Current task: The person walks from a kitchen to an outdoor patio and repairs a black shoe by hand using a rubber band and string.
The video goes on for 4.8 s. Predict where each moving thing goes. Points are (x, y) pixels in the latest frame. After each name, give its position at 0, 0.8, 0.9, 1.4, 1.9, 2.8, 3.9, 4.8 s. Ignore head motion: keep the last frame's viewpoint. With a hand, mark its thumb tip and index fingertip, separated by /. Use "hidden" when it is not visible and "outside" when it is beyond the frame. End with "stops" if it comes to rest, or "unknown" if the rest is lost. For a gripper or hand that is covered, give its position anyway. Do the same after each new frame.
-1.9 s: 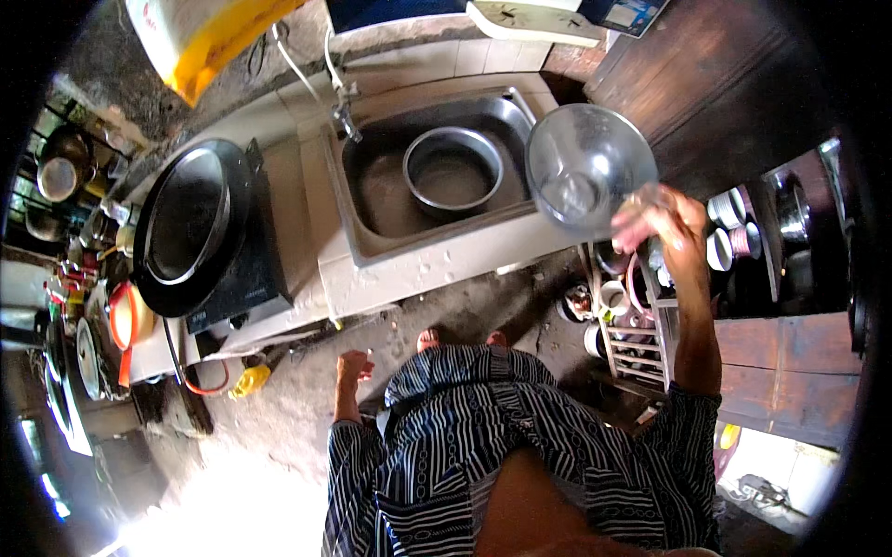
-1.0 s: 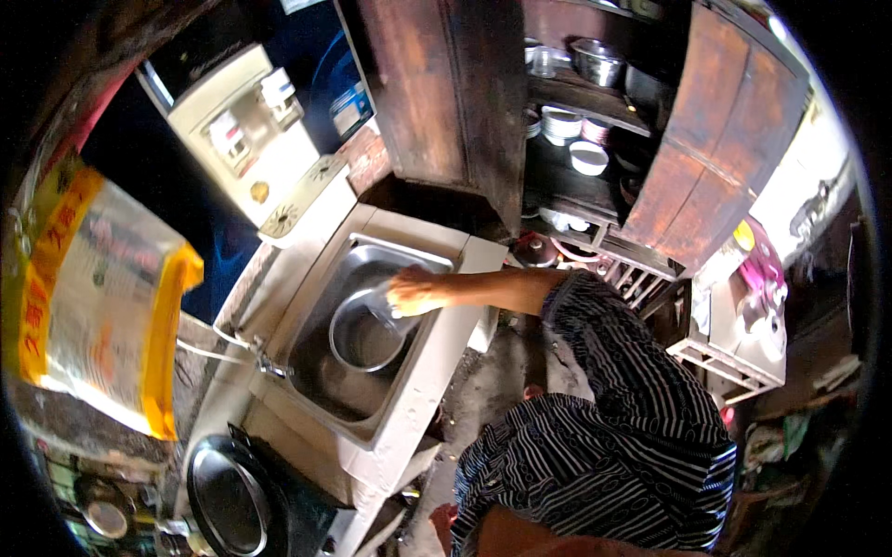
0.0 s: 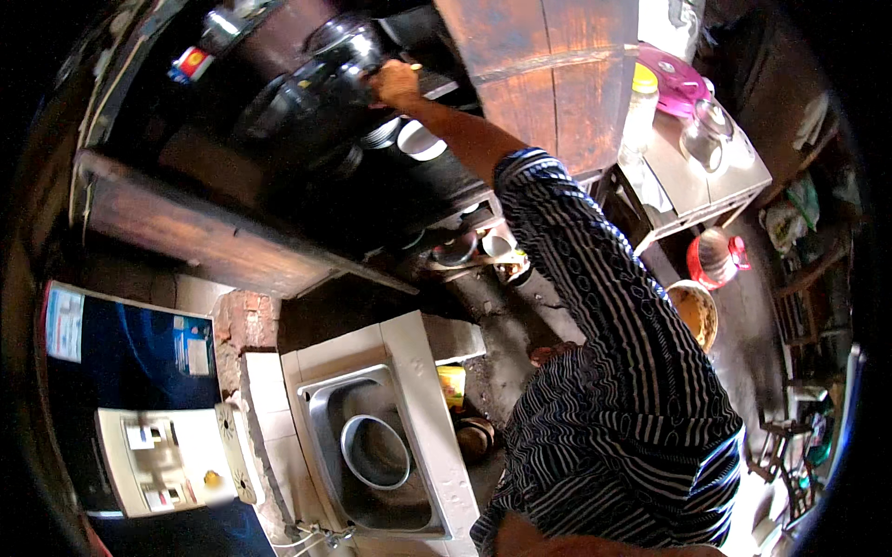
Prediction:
left hand: (460, 450)/(465, 452) (485, 471)/(491, 471) (486, 462)/(492, 461) (554, 468)/(559, 466) (645, 465)/(642, 462) (642, 499)/(639, 499) outside outside
right hand: (365, 85)/(382, 81) (381, 164)/(381, 159) (445, 248)/(442, 244) (463, 410)/(462, 404) (511, 535)/(503, 533) outside outside outside

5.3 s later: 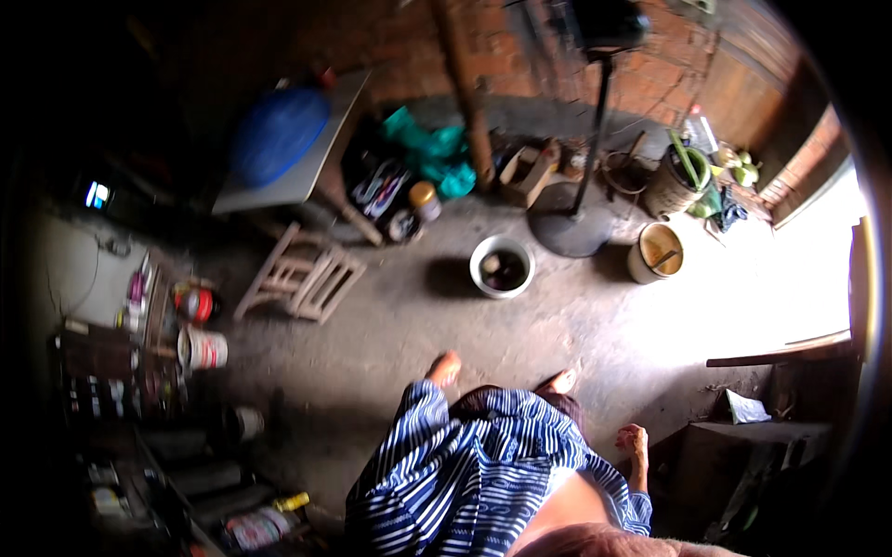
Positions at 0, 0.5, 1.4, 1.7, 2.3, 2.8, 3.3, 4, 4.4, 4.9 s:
left hand: (471, 366)/(468, 371) (544, 307)/(543, 312) (682, 273)/(680, 276) (684, 246)/(683, 250) (812, 236)/(811, 239) (826, 235)/(826, 238) (844, 247)/(844, 249) unknown
right hand: (625, 429)/(620, 429) (694, 351)/(691, 354) (754, 390)/(749, 390) (791, 348)/(786, 349) (819, 360)/(818, 362) (844, 344)/(842, 345) unknown

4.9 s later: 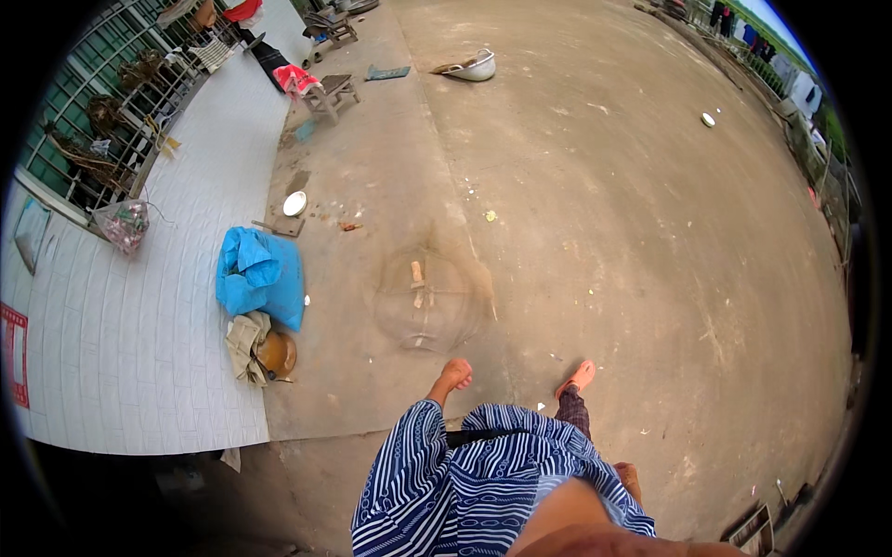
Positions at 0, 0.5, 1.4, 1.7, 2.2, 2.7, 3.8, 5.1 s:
left hand: (469, 369)/(471, 374) (515, 313)/(519, 319) (539, 216)/(544, 220) (540, 212)/(545, 213) (498, 160)/(502, 164) (455, 131)/(458, 134) (388, 134)/(390, 135) (166, 130)/(163, 136)
right hand: (610, 468)/(611, 468) (664, 323)/(663, 325) (631, 176)/(631, 178) (586, 139)/(586, 140) (559, 114)/(559, 115) (512, 94)/(513, 96) (417, 79)/(417, 80) (360, 85)/(361, 86)

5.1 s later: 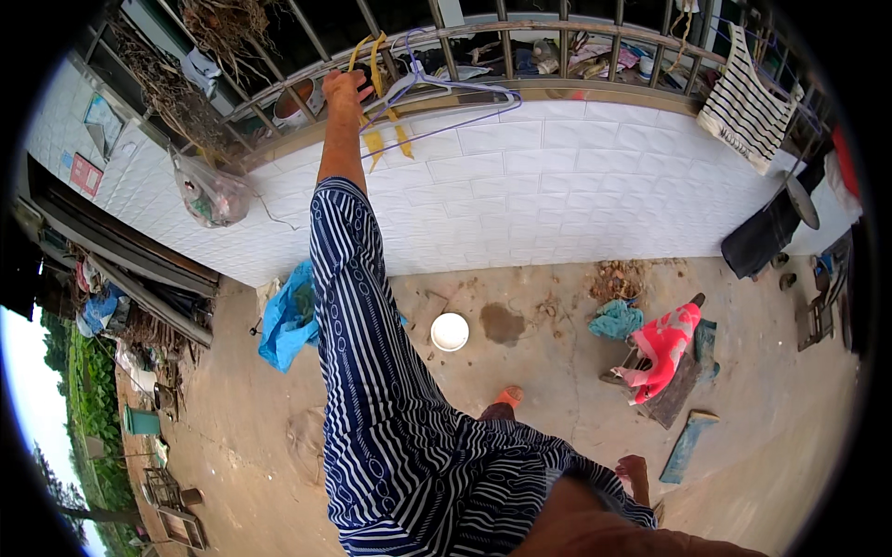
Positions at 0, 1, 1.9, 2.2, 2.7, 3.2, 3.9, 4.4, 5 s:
long yellow rubber strip: (379, 86) (620, 361) (683, 483) (753, 456) (754, 457) (761, 457) (805, 440) (759, 502) (806, 455)
left hand: (344, 71)/(340, 72) (588, 413)/(583, 408) (699, 444)/(696, 440) (749, 412)/(747, 408) (769, 395)/(765, 392) (778, 400)/(775, 399) (816, 375)/(814, 375) (814, 355)/(817, 348) (830, 365)/(829, 360)
right hand: (621, 460)/(620, 460) (638, 377)/(634, 371) (696, 540)/(700, 538) (778, 507)/(780, 502) (754, 528)/(757, 522) (760, 519)/(761, 517) unknown

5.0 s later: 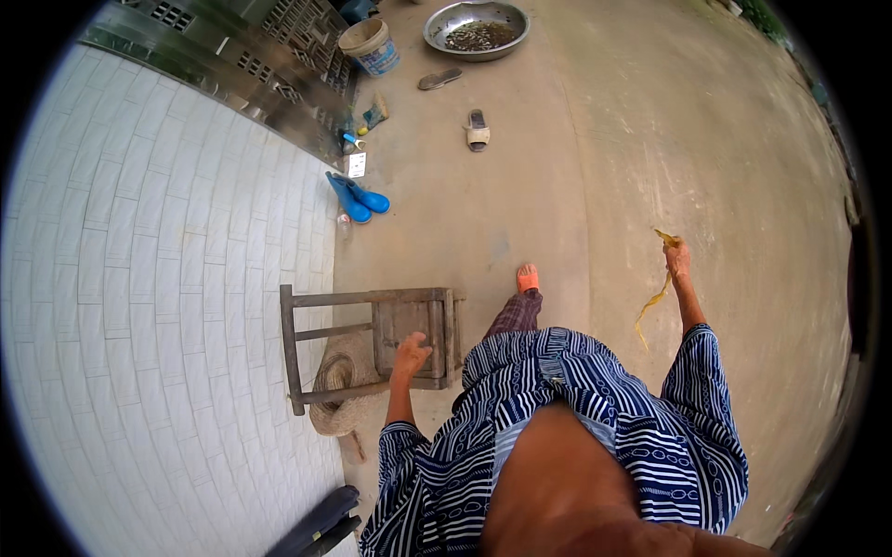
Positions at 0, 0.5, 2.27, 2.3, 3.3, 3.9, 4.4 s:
long yellow rubber strip: (661, 290) (663, 270) (525, 13) (525, 15) outside outside outside
left hand: (429, 355)/(421, 342) (446, 212)/(444, 203) (359, 40)/(359, 44) (360, 39)/(361, 43) outside outside outside
right hand: (663, 247)/(666, 245) (669, 232)/(669, 237) (520, 14)/(525, 17) (521, 14)/(526, 17) outside outside outside

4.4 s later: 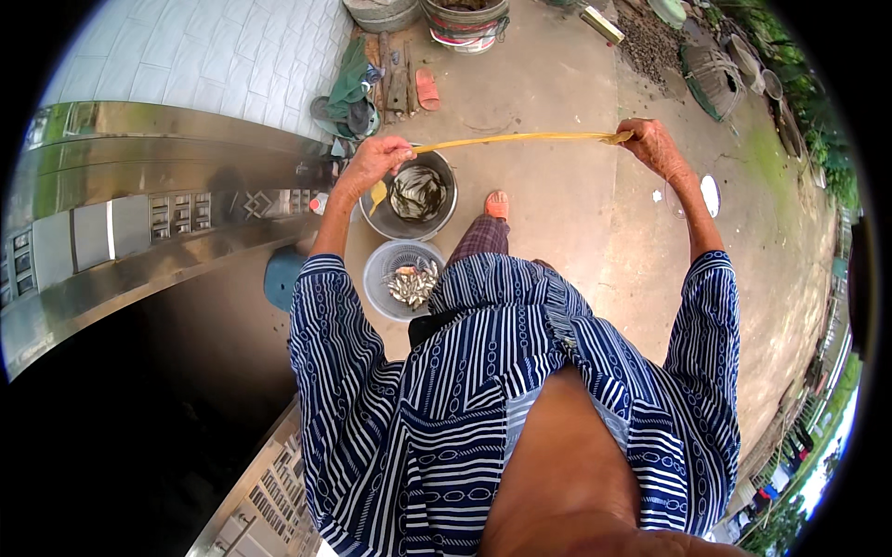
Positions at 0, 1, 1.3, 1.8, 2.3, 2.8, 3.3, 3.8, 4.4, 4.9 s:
long yellow rubber strip: (513, 136) (531, 35) (514, 4) (510, 21) (493, 39) (471, 53) (569, 78) (565, 91) (513, 74) (474, 65)
left hand: (410, 153)/(414, 155) (454, 58)/(454, 63) (453, 19)/(453, 22) (461, 33)/(461, 37) (473, 41)/(471, 45) (464, 65)/(465, 65) (475, 97)/(476, 90) stops
right hand: (620, 140)/(622, 133) (591, 34)/(595, 38) (573, 12)/(578, 19) (560, 27)/(566, 33) (572, 60)/(574, 64) (574, 81)/(569, 83) (567, 85)/(567, 84) (555, 90)/(556, 89) (553, 95)/(552, 94) (585, 88)/(586, 88)

